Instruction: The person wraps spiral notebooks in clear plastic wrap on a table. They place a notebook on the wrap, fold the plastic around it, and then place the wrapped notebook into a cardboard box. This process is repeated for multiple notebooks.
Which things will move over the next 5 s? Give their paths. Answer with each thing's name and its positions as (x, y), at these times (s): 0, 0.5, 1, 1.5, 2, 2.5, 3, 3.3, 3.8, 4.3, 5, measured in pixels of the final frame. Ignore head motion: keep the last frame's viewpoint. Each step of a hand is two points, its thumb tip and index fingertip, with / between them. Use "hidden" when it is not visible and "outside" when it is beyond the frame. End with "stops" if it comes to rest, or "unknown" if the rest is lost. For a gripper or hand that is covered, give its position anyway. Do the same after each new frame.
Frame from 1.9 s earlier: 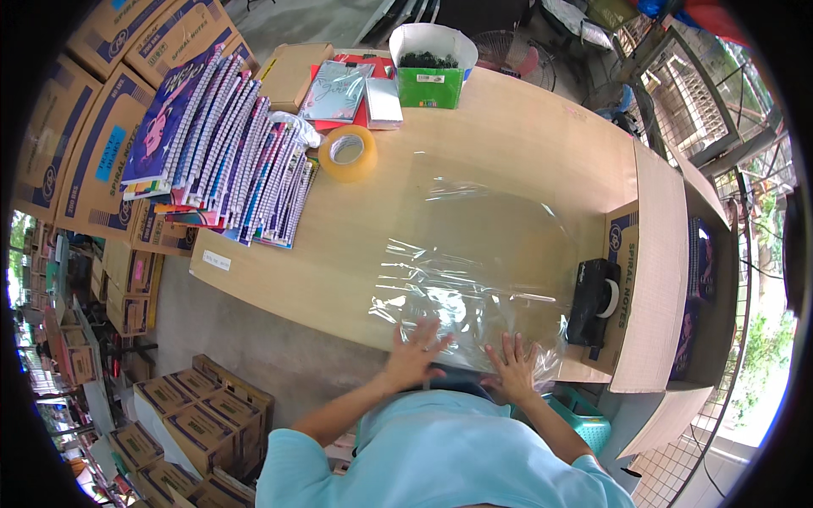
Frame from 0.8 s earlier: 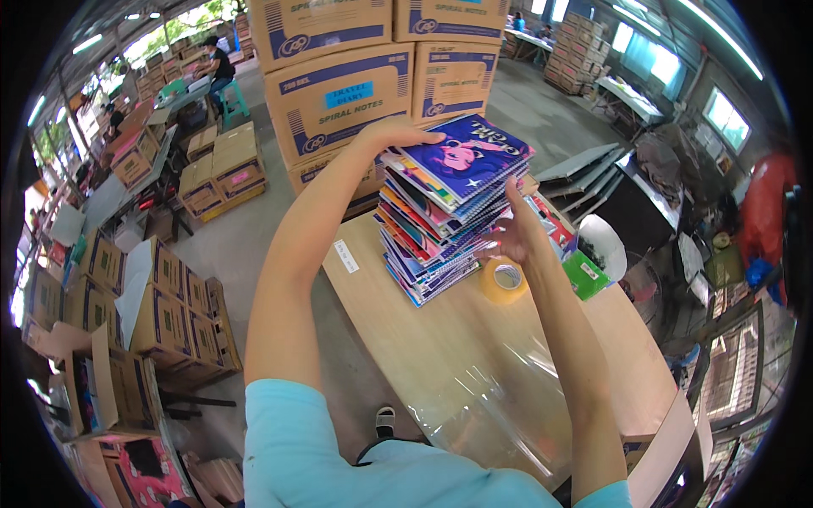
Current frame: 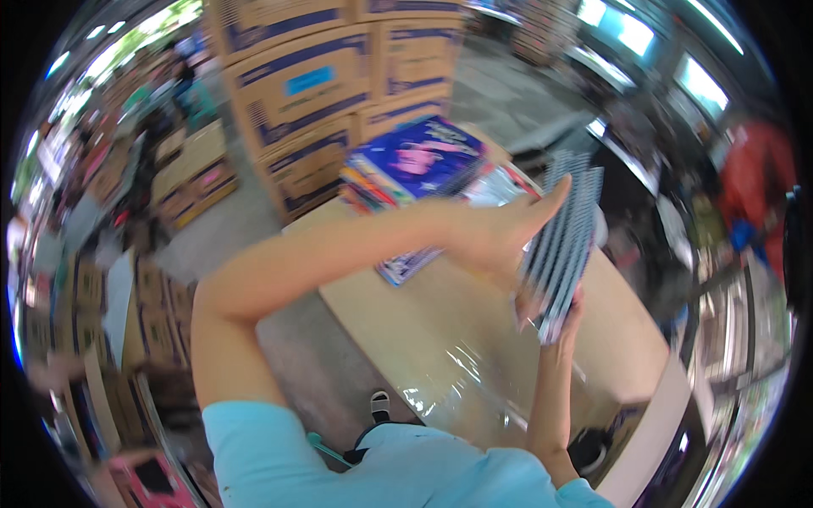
bundle of spiral notebooks: (559, 248) (551, 415) (530, 407) (525, 406) (506, 415) (504, 410) (503, 401) (509, 401) (509, 401) (509, 401) (522, 412)
clear plastic wrap sheet: (489, 387) (489, 387) (489, 387) (489, 387) (489, 387) (489, 387) (489, 387) (492, 403) (475, 410) (493, 402) (505, 406)
left hand: (544, 296)/(566, 200) (536, 428)/(544, 374) (519, 419)/(529, 363) (520, 410)/(519, 374) (477, 403)/(481, 411) (472, 399)/(479, 408) (456, 408)/(450, 398) (439, 392)/(437, 376) (424, 359)/(417, 356) (455, 387)/(456, 374) (483, 388)/(477, 388)
right hand: (575, 281)/(554, 265) (533, 450)/(564, 418) (519, 429)/(559, 413) (527, 420)/(543, 416) (519, 386)/(530, 390) (512, 382)/(526, 384) (516, 375)/(533, 369) (538, 418)/(546, 414) (513, 449)/(528, 441) (525, 446)/(541, 442) (549, 431)/(527, 442)

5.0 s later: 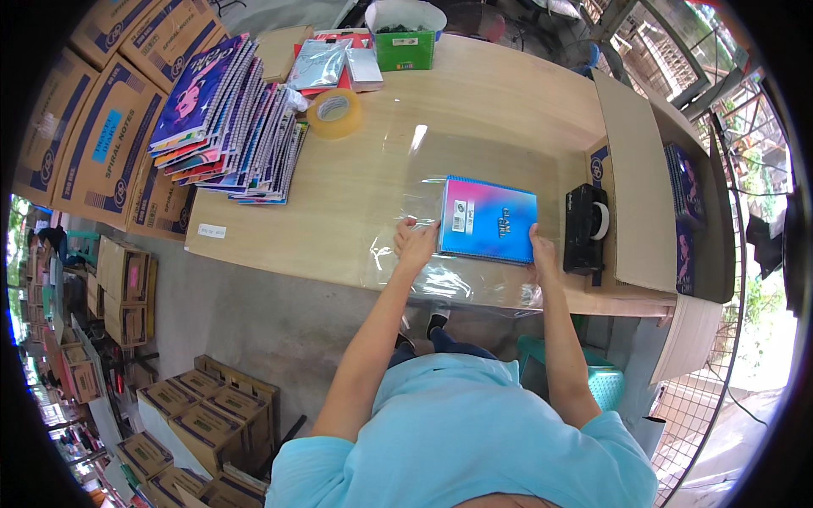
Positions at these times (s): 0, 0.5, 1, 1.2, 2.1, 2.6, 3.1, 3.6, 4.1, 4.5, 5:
clear plastic wrap sheet: (473, 226) (475, 233) (475, 231) (476, 230) (480, 223) (465, 221) (459, 211) (466, 229) (463, 240) stops
left hand: (436, 224)/(435, 229) (420, 289)/(422, 286) (409, 256)/(404, 265) (421, 270)/(419, 250) (487, 293)/(499, 256) (483, 310)/(496, 269) (482, 317)/(495, 278) (484, 296)/(490, 260) (478, 291)/(479, 258) (479, 275)/(477, 243) (455, 272)/(465, 240)
right hand: (535, 223)/(523, 247) (515, 289)/(521, 276) (452, 311)/(461, 281) (479, 298)/(478, 281) (561, 233)/(563, 234) (466, 184)/(479, 200) (492, 163)/(493, 155) (496, 198)/(492, 192) (481, 249)/(478, 243) (477, 251)/(474, 244) (493, 249)/(485, 230)

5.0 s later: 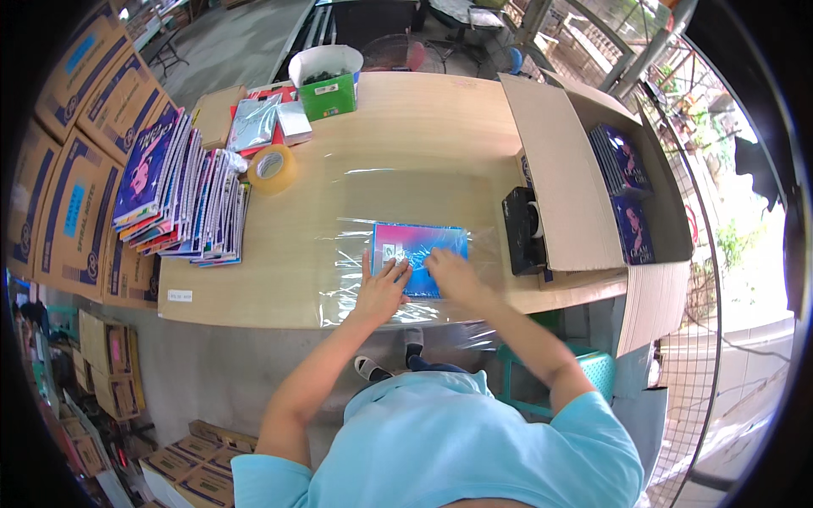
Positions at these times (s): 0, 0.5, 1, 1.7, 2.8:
bundle of spiral notebooks: (419, 260) (419, 260) (419, 260) (419, 260) (396, 266)
left hand: (406, 299)/(408, 268) (401, 299)/(406, 271) (401, 297)/(406, 268) (411, 299)/(414, 269) (382, 278)/(341, 251)
right hand: (436, 270)/(426, 254) (528, 278)/(535, 272) (549, 255)/(556, 253) (424, 274)/(443, 268) (444, 273)/(445, 235)

